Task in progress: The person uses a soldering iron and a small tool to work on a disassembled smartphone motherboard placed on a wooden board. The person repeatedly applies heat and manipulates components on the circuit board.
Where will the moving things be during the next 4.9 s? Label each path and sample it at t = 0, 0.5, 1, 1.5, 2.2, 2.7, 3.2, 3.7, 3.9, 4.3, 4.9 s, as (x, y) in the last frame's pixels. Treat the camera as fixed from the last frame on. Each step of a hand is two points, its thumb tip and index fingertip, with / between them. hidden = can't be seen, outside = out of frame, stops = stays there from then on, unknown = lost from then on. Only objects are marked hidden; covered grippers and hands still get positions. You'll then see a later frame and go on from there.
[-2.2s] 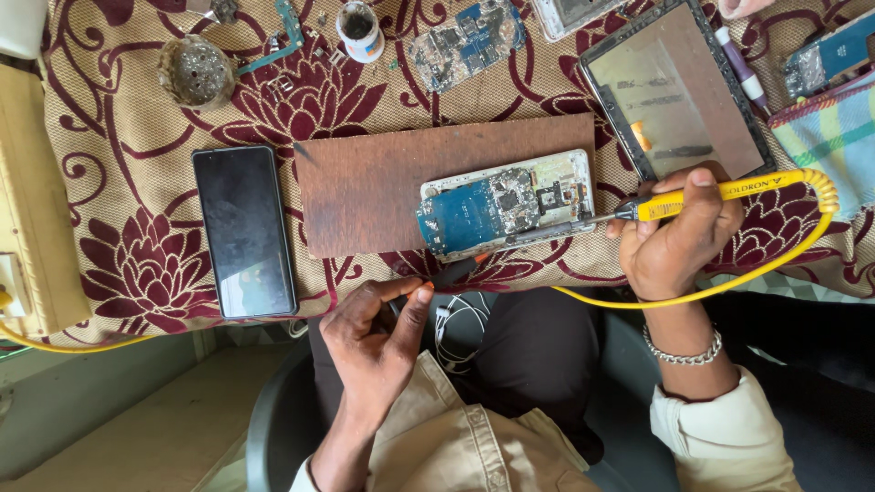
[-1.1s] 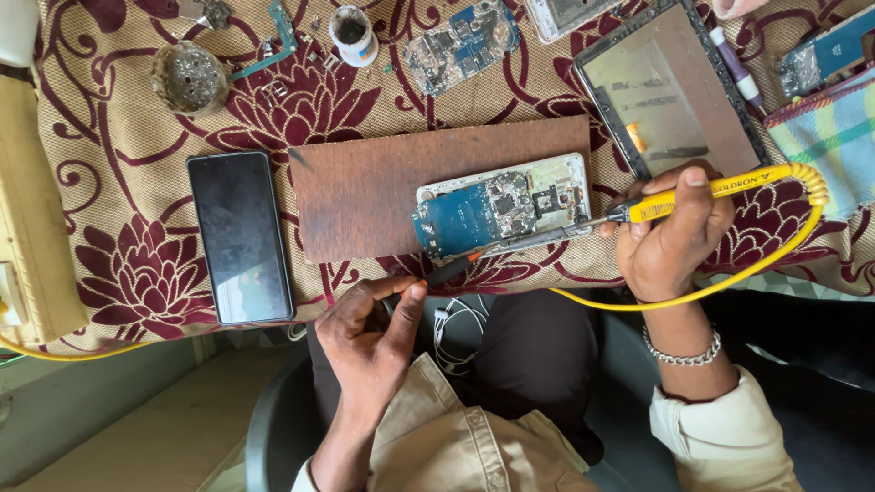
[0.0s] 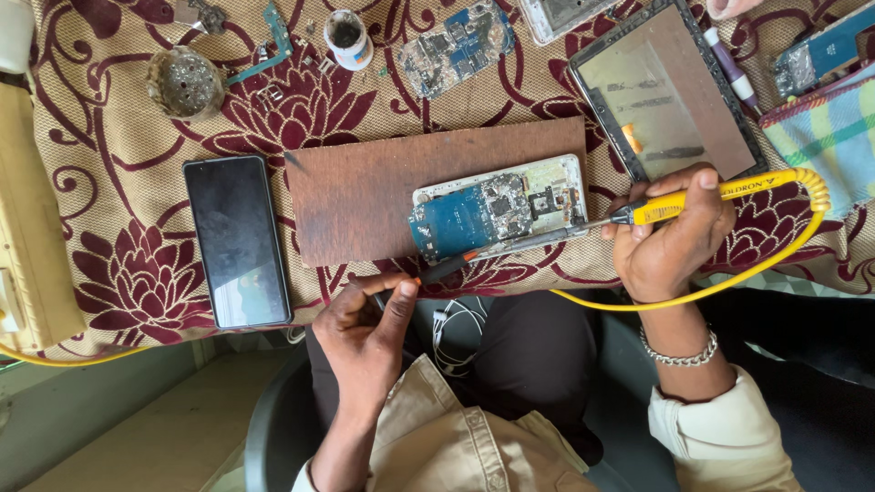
small black and orange screwdriver: (443, 269) (448, 270) (450, 270) (434, 252) (440, 263) (445, 266) (450, 262) (446, 269) stops
right hand: (720, 170)/(663, 196) (711, 171)/(654, 201) (708, 172)/(652, 197) (719, 175)/(656, 196) (650, 200)/(684, 169) (715, 175)/(649, 194) (718, 175)/(655, 199) stops

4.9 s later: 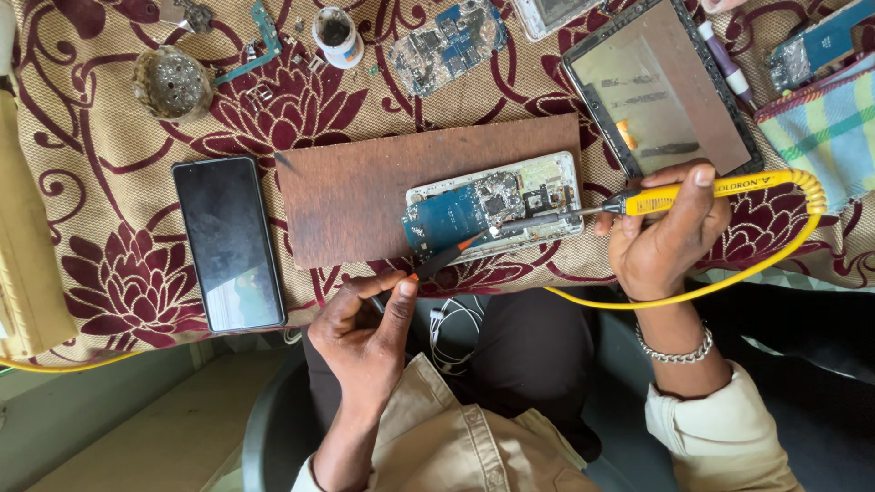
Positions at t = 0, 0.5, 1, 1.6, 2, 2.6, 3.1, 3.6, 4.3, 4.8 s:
right hand: (714, 172)/(651, 196) (702, 176)/(647, 193) (712, 171)/(650, 198) (714, 170)/(652, 196) (711, 173)/(648, 197) (715, 170)/(650, 198) (717, 172)/(653, 198) (718, 173)/(654, 196) (646, 196)/(707, 175) (643, 199)/(711, 180)

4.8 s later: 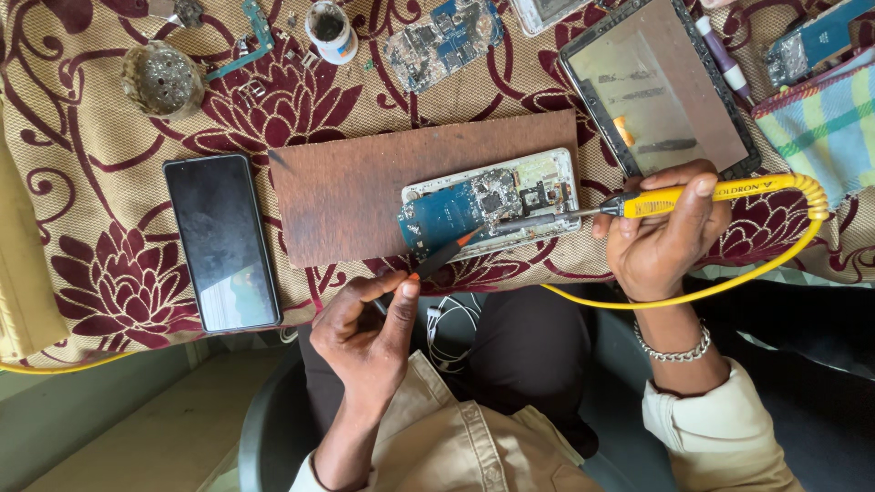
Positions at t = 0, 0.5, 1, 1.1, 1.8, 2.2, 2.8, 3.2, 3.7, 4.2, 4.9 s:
right hand: (641, 196)/(711, 179) (636, 197)/(704, 187) (652, 193)/(681, 164) (647, 192)/(697, 171) (724, 175)/(658, 195) (709, 180)/(655, 191) (672, 187)/(663, 189) (681, 186)/(662, 192) (690, 182)/(664, 188) (693, 178)/(670, 192) (692, 184)/(671, 200)

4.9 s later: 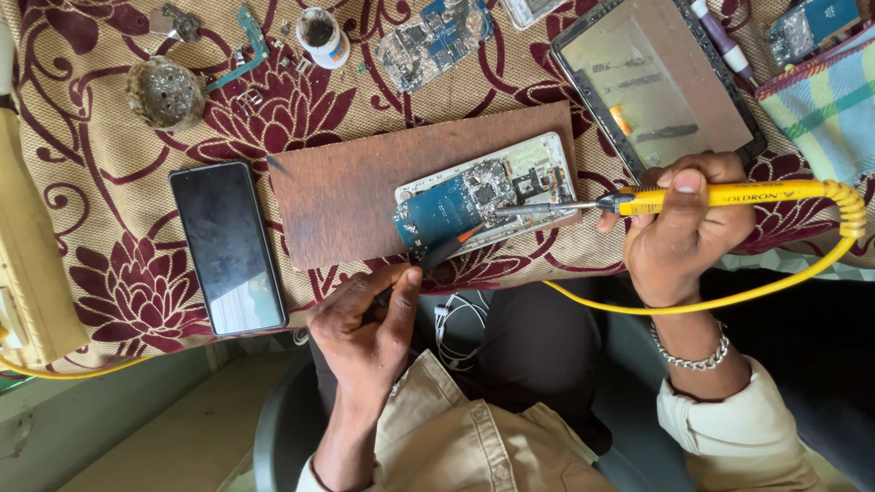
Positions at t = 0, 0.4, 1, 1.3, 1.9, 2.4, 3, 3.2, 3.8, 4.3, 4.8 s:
yellow soldering iron: (648, 202) (647, 202) (649, 206) (643, 221) (641, 224) (639, 222) (655, 202) (650, 199) (647, 207) (638, 219) (638, 222)
left hand: (412, 275)/(404, 264) (412, 273)/(405, 264) (412, 270)/(404, 260) (412, 268)/(403, 259) (407, 260)/(398, 253) (407, 260)/(399, 253) (405, 262)/(397, 255) (405, 262)/(397, 255) (405, 259)/(398, 251) (404, 255)/(396, 248) (404, 252)/(398, 244)
right hand: (691, 172)/(672, 189) (689, 176)/(670, 186) (700, 179)/(672, 193) (697, 198)/(666, 202) (698, 214)/(665, 217) (690, 207)/(658, 208) (726, 177)/(669, 191) (718, 173)/(665, 187) (699, 186)/(665, 198) (679, 203)/(666, 209) (676, 206)/(667, 209)

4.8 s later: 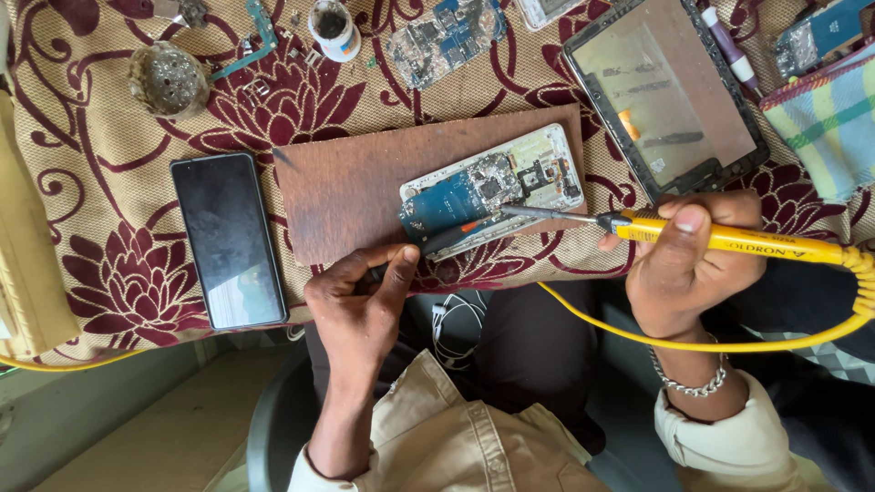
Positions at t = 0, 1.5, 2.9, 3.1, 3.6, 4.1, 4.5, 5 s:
yellow soldering iron: (648, 230) (713, 212) (667, 195) (661, 200) (667, 188) (651, 208) stops
small black and orange screwdriver: (442, 241) (399, 380) (450, 322) (443, 326) (461, 355) (417, 345) (427, 378) (412, 373)
left hand: (409, 252)/(403, 244) (395, 408)/(377, 407) (454, 354)/(449, 339) (442, 361)/(450, 335) (442, 369)/(433, 367) (407, 349)/(406, 341) (407, 379)/(402, 384) (412, 391)/(395, 406)
right hand: (688, 215)/(677, 217) (727, 209)/(706, 189) (712, 213)/(666, 188) (712, 218)/(664, 192) (711, 205)/(662, 180) (712, 224)/(663, 198) (712, 228)/(661, 197) (713, 224)/(670, 194)

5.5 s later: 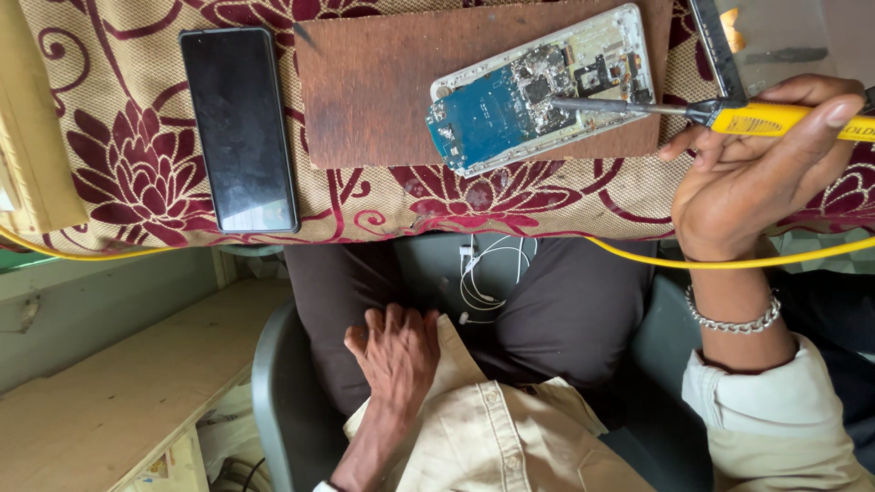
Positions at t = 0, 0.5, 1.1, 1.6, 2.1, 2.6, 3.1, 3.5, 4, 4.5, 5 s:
yellow soldering iron: (756, 119) (771, 118) (853, 65) (827, 96) (796, 95) (805, 92) (809, 54) (824, 55) (833, 47) (834, 46) (841, 51)
small black and orange screwdriver: hidden hidden (533, 312) (518, 126) (509, 117) (522, 106) (533, 83) (510, 98) (496, 92) (507, 84) (509, 74)
blue phone motherboard: (500, 107) (500, 107) (500, 107) (500, 107) (500, 107) (500, 107) (500, 107) (539, 95) (542, 82) stops
left hand: (430, 311)/(414, 322) (457, 314)/(442, 319) (510, 331)/(478, 323) (484, 143)/(450, 152) (473, 137)/(444, 149) (480, 130)/(448, 148) (479, 92)/(460, 110) (440, 66)/(455, 86) (468, 66)/(444, 102) (487, 69)/(458, 92) (489, 65)/(455, 82)
right hand: (820, 135)/(778, 99) outside/(784, 113) outside/(867, 46) outside/(847, 75) outside/(810, 73) outside/(826, 71) outside/(818, 41) outside/(850, 27) outside outside outside

